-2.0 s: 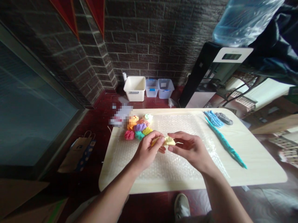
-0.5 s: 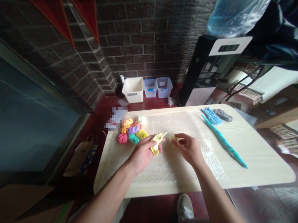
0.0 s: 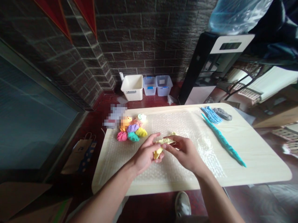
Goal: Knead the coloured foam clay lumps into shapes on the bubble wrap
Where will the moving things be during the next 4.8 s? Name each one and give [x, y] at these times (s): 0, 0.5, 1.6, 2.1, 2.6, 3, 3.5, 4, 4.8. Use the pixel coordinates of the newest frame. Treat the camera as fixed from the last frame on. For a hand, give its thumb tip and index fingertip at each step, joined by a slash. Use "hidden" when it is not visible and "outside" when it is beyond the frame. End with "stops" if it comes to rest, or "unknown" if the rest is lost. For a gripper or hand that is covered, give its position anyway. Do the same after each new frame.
large pale yellow foam clay lump: [160, 147] [156, 146] [158, 149] [133, 148] [139, 148] [145, 148] [153, 148] [159, 136] [153, 140]
left hand: [164, 143]/[163, 135] [160, 135]/[162, 139] [153, 133]/[160, 132] [131, 126]/[145, 127] [120, 127]/[145, 125] [114, 129]/[132, 123] [135, 126]/[149, 131] [154, 133]/[159, 138] [148, 130]/[152, 141]
right hand: [162, 145]/[160, 140] [159, 148]/[150, 141] [154, 143]/[152, 155] [125, 151]/[127, 136] [118, 144]/[120, 123] [119, 141]/[122, 124] [160, 129]/[152, 143] [169, 122]/[163, 129] [153, 127]/[156, 146]

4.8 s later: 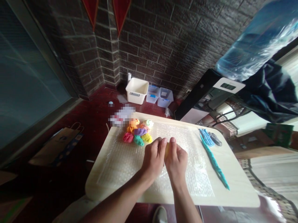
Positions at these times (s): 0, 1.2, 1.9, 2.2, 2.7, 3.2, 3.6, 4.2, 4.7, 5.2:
large pale yellow foam clay lump: [167, 149] [172, 153] [169, 152] [168, 155] [164, 159] [171, 149] [169, 154] [171, 152] [171, 155] [170, 150]
left hand: [164, 138]/[164, 150] [169, 149]/[171, 155] [169, 144]/[167, 151] [169, 143]/[169, 149] [164, 140]/[162, 150] [167, 141]/[167, 151] [168, 144]/[165, 154] [171, 145]/[169, 152] [171, 147]/[170, 152] [171, 144]/[167, 153]
right hand: [172, 138]/[168, 156] [173, 138]/[172, 149] [171, 138]/[172, 149] [172, 139]/[172, 153] [165, 139]/[167, 156] [179, 136]/[175, 153] [171, 139]/[169, 148] [173, 139]/[177, 153] [172, 140]/[177, 155] [175, 136]/[176, 154]

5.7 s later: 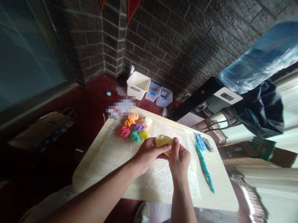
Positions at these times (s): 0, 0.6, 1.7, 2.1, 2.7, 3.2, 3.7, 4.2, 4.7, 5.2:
large pale yellow foam clay lump: [164, 143] [168, 144] [170, 140] [175, 151] [169, 150] [166, 151] [163, 148] [163, 148] [160, 153] [161, 152]
left hand: [176, 147]/[172, 144] [179, 155]/[173, 150] [169, 142]/[165, 149] [175, 150]/[169, 154] [170, 147]/[168, 151] [165, 142]/[162, 151] [164, 138]/[162, 146] [164, 143]/[161, 148] [160, 138]/[157, 145] [160, 137]/[155, 148]
right hand: [175, 138]/[171, 154] [179, 138]/[172, 153] [172, 138]/[168, 145] [172, 139]/[174, 143] [172, 139]/[169, 144] [168, 139]/[165, 147] [169, 138]/[167, 149] [169, 140]/[170, 152] [163, 141]/[161, 155] [169, 138]/[163, 153]

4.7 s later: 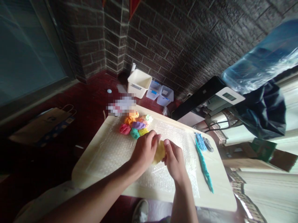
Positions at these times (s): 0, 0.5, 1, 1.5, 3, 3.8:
large pale yellow foam clay lump: [160, 152] [161, 151] [163, 152] [159, 146] [161, 146] [168, 143]
left hand: [160, 136]/[157, 144] [161, 135]/[155, 147] [164, 137]/[156, 149] [157, 131]/[153, 143] [161, 134]/[159, 145] [164, 138]/[162, 149]
right hand: [163, 140]/[161, 154] [170, 137]/[163, 152] [172, 136]/[167, 153] [168, 138]/[162, 153] [165, 137]/[159, 150] [165, 139]/[162, 146]

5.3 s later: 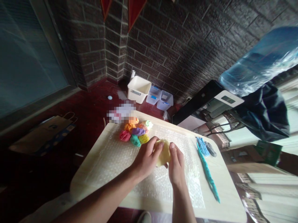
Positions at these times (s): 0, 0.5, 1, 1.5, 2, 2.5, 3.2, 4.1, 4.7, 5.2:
large pale yellow foam clay lump: [163, 152] [162, 148] [164, 146] [166, 150] [163, 152] [161, 156] [159, 151] [159, 142] [160, 143] [163, 144]
left hand: [164, 142]/[161, 148] [161, 141]/[157, 147] [168, 143]/[163, 147] [164, 140]/[161, 152] [163, 140]/[162, 144] [165, 142]/[165, 146] [164, 138]/[162, 142] [163, 137]/[158, 142] [162, 141]/[158, 147] [158, 136]/[158, 150]
right hand: [170, 142]/[166, 153] [164, 144]/[159, 156] [166, 145]/[162, 156] [168, 145]/[166, 153] [169, 144]/[168, 146] [166, 146]/[164, 145] [166, 145]/[166, 147] [159, 145]/[158, 150] [169, 143]/[159, 148] [167, 143]/[159, 152]

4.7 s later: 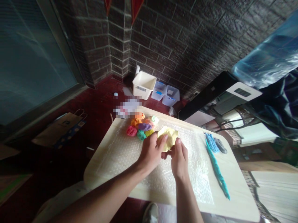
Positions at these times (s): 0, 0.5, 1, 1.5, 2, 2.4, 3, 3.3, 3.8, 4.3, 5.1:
large pale yellow foam clay lump: [167, 138] [170, 139] [168, 141] [174, 137] [174, 134] [174, 135] [173, 135] [170, 135] [174, 134] [173, 135] [158, 138]
left hand: [169, 136]/[165, 142] [165, 131]/[165, 145] [164, 129]/[166, 141] [169, 134]/[165, 146] [166, 131]/[163, 144] [170, 135]/[165, 147] [168, 134]/[163, 148] [165, 132]/[162, 148] [174, 142]/[168, 150] [171, 139]/[165, 152] [150, 119]/[167, 126]
right hand: [176, 138]/[166, 144] [174, 139]/[166, 147] [175, 139]/[168, 149] [170, 138]/[167, 150] [175, 140]/[172, 153] [177, 141]/[169, 152] [166, 145]/[167, 155] [166, 146]/[164, 153] [172, 142]/[171, 148] [173, 142]/[171, 150] [164, 154]/[171, 131]

